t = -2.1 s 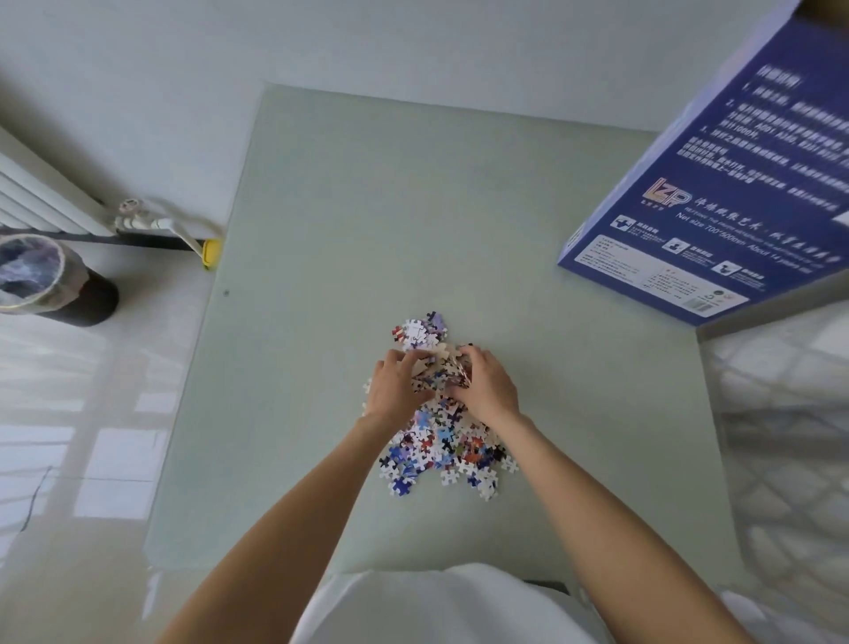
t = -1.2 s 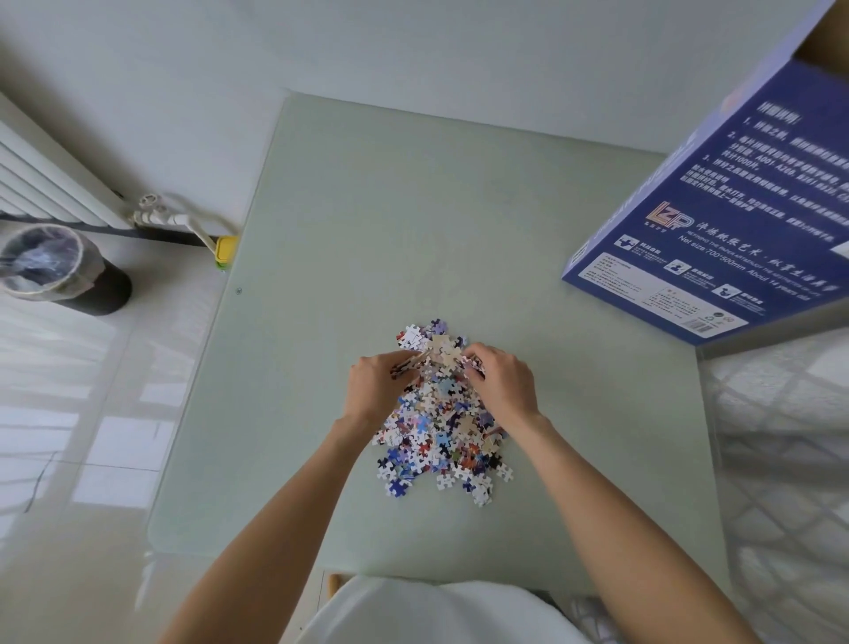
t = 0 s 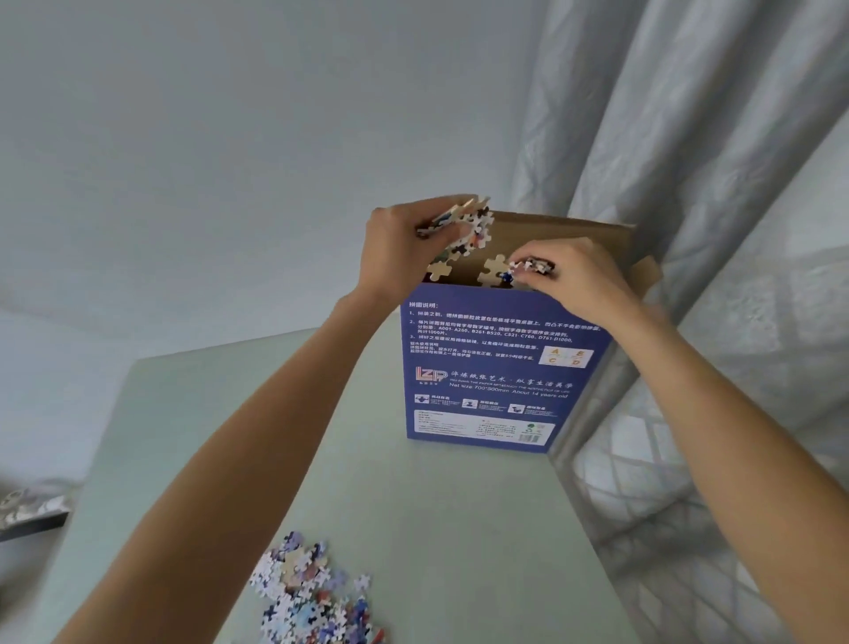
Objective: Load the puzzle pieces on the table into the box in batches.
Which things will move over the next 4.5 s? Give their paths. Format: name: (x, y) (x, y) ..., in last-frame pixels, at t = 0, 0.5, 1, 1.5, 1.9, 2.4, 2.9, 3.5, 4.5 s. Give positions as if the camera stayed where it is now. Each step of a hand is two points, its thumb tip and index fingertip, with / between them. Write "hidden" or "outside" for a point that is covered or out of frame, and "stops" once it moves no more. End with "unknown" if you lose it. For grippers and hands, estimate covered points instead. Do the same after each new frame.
pile of puzzle pieces: (308, 600) (308, 600) (308, 600) (308, 600) outside outside outside stops
handful of puzzle pieces: (460, 227) (478, 272) hidden hidden hidden hidden hidden hidden hidden
handful of puzzle pieces: hidden hidden hidden hidden hidden hidden outside outside (326, 451)
handful of puzzle pieces: hidden hidden hidden hidden hidden hidden (307, 636) (310, 629) (448, 368)
left hand: (464, 226)/(467, 198) (494, 274)/(494, 271) (471, 260)/(470, 255) (287, 576)/(282, 538) outside/(253, 622) outside/(290, 608) outside/(277, 612) outside/(269, 625) (335, 455)/(333, 416)
right hand: (515, 276)/(508, 264) (529, 276)/(515, 265) (505, 269)/(496, 261) (360, 574)/(353, 533) outside/(326, 588) outside/(311, 602) outside/(303, 604) outside/(308, 624) (438, 388)/(438, 376)

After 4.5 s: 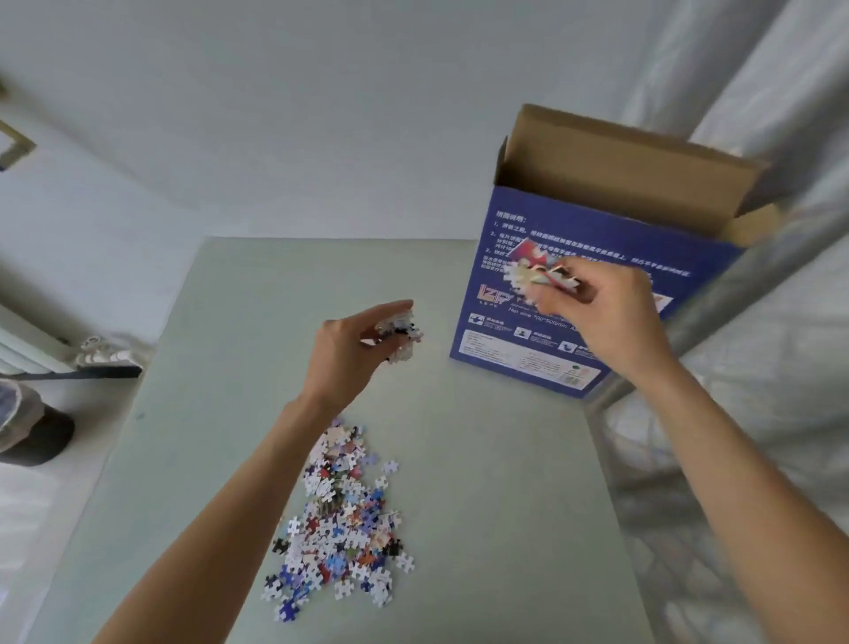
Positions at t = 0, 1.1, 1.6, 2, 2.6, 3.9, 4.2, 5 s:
handful of puzzle pieces: (539, 272) (646, 189) hidden hidden hidden hidden hidden hidden
handful of puzzle pieces: hidden hidden hidden hidden hidden (324, 487) (319, 475) (582, 153)
handful of puzzle pieces: hidden hidden hidden hidden hidden (351, 485) (376, 480) (656, 137)
left hand: (403, 340)/(408, 303) (595, 186)/(612, 176) (595, 166)/(594, 173) (411, 351)/(414, 336) (348, 571)/(326, 477) (322, 486)/(323, 476) (323, 471)/(329, 462) (575, 157)/(558, 160)
right hand: (525, 290)/(525, 279) (627, 209)/(628, 185) (633, 168)/(628, 162) (443, 377)/(433, 363) (355, 580)/(347, 487) (354, 495)/(350, 479) (377, 475)/(369, 464) (646, 153)/(654, 127)

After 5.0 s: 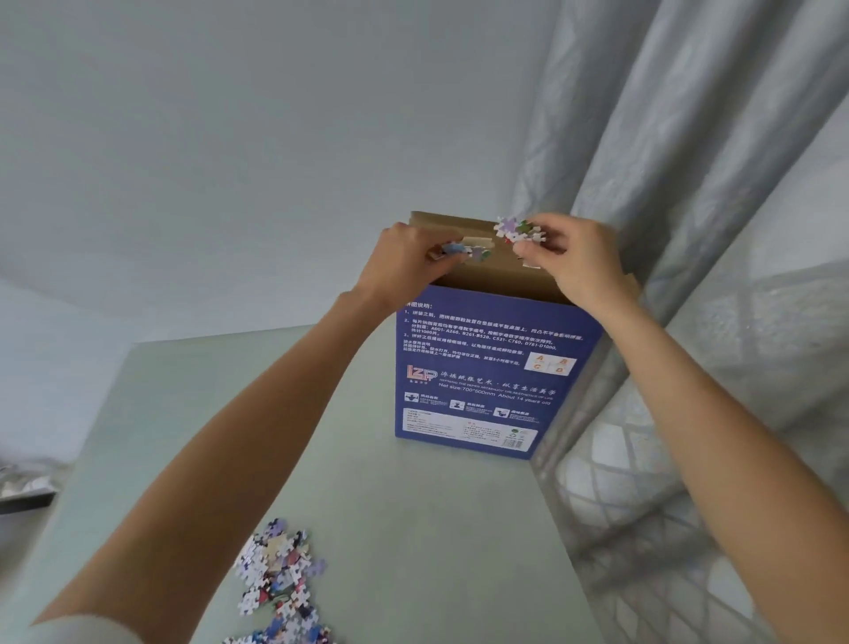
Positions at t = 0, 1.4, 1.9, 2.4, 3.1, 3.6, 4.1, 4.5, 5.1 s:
pile of puzzle pieces: (281, 591) (281, 591) outside outside outside outside outside stops
handful of puzzle pieces: hidden hidden hidden hidden hidden hidden outside outside (328, 442)
handful of puzzle pieces: hidden hidden hidden hidden hidden hidden (299, 637) (313, 613) (450, 309)
left hand: (457, 253)/(444, 257) (291, 532)/(285, 505) outside outside outside/(250, 635) outside/(259, 642) outside outside (334, 450)/(334, 440)
right hand: (514, 245)/(518, 224) (361, 541)/(344, 489) outside/(288, 642) (266, 588)/(251, 532) outside/(285, 602) outside/(282, 622) outside/(295, 626) (306, 627)/(302, 611) (431, 311)/(426, 297)

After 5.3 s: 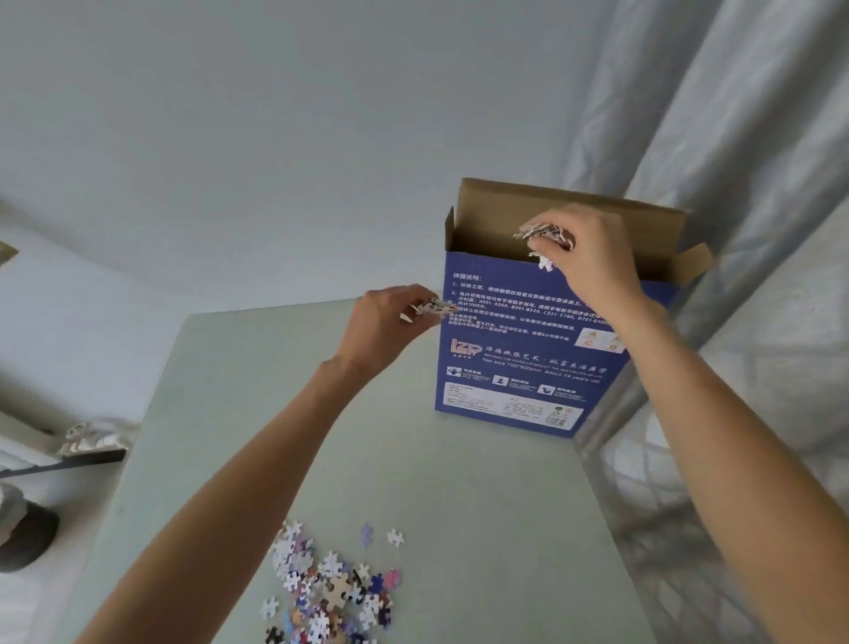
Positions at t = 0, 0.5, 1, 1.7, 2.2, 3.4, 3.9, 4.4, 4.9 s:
pile of puzzle pieces: (329, 595) (329, 595) (329, 595) (329, 595) (329, 595) (321, 628) (331, 640) outside outside
handful of puzzle pieces: (430, 309) (521, 239) (504, 254) hidden hidden hidden hidden hidden hidden
left hand: (439, 319)/(432, 305) (515, 239)/(516, 216) (506, 251)/(508, 249) (430, 312)/(431, 311) (269, 568)/(258, 530) outside/(298, 579) (325, 637)/(307, 584) (307, 618)/(303, 588) (303, 623)/(301, 594)
right hand: (531, 240)/(528, 227) (541, 252)/(541, 226) (526, 250)/(526, 242) (481, 345)/(469, 338) (394, 553)/(393, 516) (328, 623)/(309, 545) (319, 622)/(324, 580) (324, 632)/(313, 572) (315, 632)/(326, 581)

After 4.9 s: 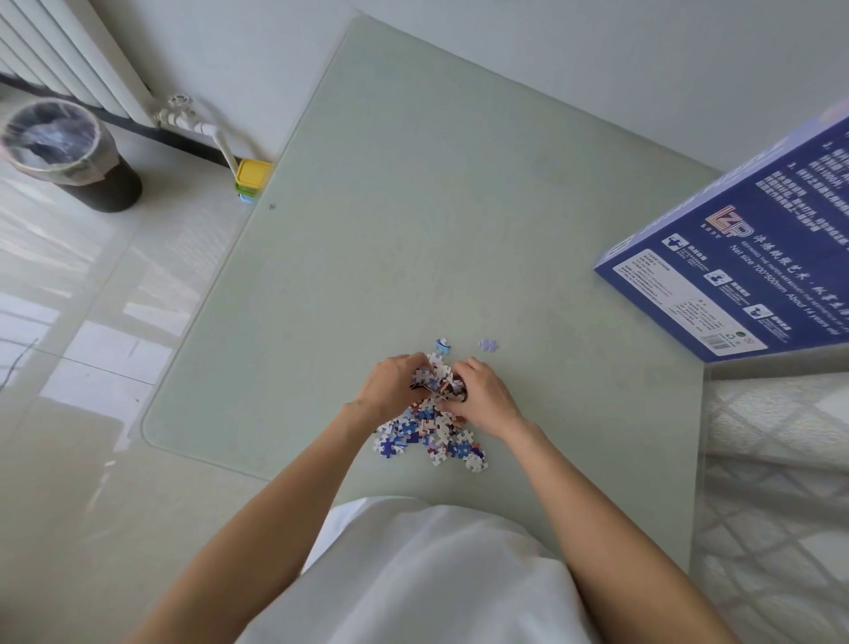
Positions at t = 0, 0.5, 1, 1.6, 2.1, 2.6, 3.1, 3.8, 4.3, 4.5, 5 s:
pile of puzzle pieces: (435, 428) (435, 428) (435, 428) (435, 428) (435, 428) (435, 428) (435, 428) (416, 413) (408, 416) (417, 415) (430, 433)
handful of puzzle pieces: (424, 378) (418, 370) (429, 357) outside outside hidden hidden hidden hidden hidden hidden
handful of puzzle pieces: (451, 385) (461, 375) (504, 368) outside outside hidden hidden hidden hidden hidden hidden
left hand: (427, 389)/(427, 366) (424, 378)/(425, 358) (440, 365)/(437, 349) outside outside outside (705, 239)/(692, 245) (397, 466)/(388, 395) (395, 424)/(391, 381) (407, 431)/(408, 379) (405, 392)/(411, 375)
right hand: (435, 400)/(449, 367) (449, 382)/(460, 368) (494, 378)/(500, 355) outside outside outside (677, 312)/(666, 300) (428, 432)/(433, 370) (408, 440)/(411, 371) (422, 418)/(420, 382) (433, 393)/(429, 373)

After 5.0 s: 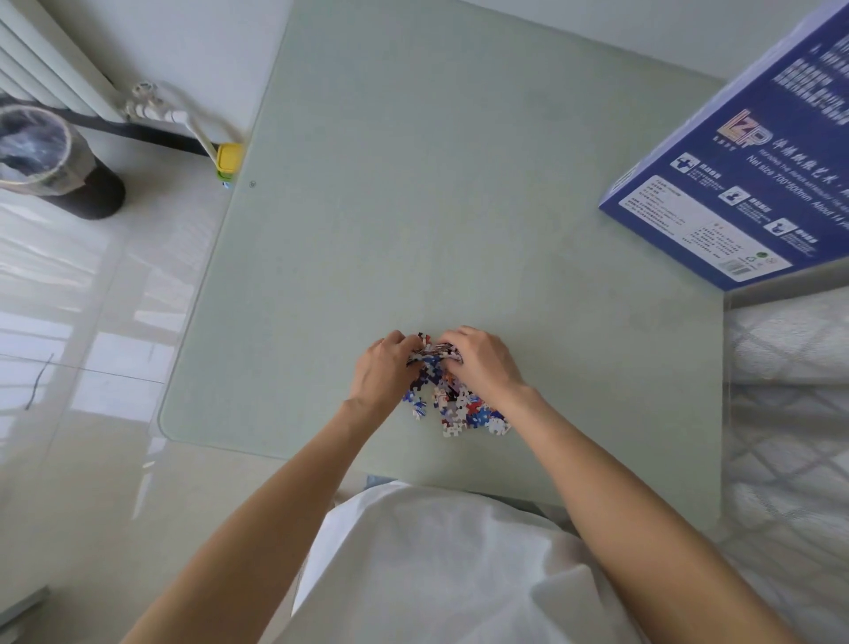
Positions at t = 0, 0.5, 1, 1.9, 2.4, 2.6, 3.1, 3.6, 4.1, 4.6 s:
pile of puzzle pieces: (446, 396) (452, 373) (452, 373) (452, 373) (452, 373) (452, 373) (452, 373) (445, 381) (436, 383) (436, 386)
handful of puzzle pieces: (421, 357) (405, 333) (677, 176) outside hidden hidden hidden hidden hidden hidden
handful of puzzle pieces: (446, 355) (484, 334) outside outside outside hidden hidden hidden hidden hidden
left hand: (416, 358)/(419, 340) (415, 334)/(413, 321) (695, 190)/(700, 168) outside outside outside (600, 235)/(600, 230) (441, 408)/(421, 335) (437, 442)/(395, 368) (454, 426)/(416, 371)
right hand: (444, 356)/(437, 336) (481, 337)/(476, 319) (834, 211)/(847, 165) outside outside outside (630, 279)/(621, 255) (469, 394)/(472, 349) (471, 411)/(459, 383) (452, 412)/(429, 344)

